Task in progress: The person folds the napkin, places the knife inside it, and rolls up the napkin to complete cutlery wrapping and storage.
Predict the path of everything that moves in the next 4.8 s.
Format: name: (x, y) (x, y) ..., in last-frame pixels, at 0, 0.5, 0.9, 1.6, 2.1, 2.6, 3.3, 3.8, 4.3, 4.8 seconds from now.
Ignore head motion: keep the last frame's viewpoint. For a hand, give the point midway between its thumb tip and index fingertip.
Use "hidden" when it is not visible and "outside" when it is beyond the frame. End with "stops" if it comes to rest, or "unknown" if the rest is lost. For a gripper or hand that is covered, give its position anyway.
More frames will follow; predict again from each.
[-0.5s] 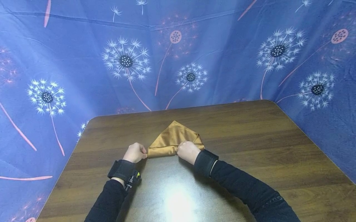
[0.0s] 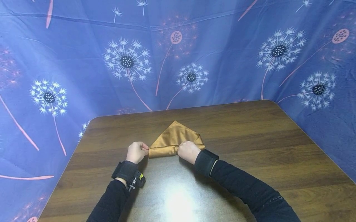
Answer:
left hand: (150, 153) (153, 151) (163, 152) (178, 150) (176, 152) (176, 150) (176, 153) (176, 152) (176, 154) (176, 150)

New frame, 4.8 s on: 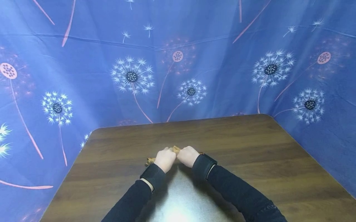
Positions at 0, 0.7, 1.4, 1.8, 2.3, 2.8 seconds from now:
right hand: (185, 161) (184, 160) (184, 159) (184, 155) (184, 150) unknown

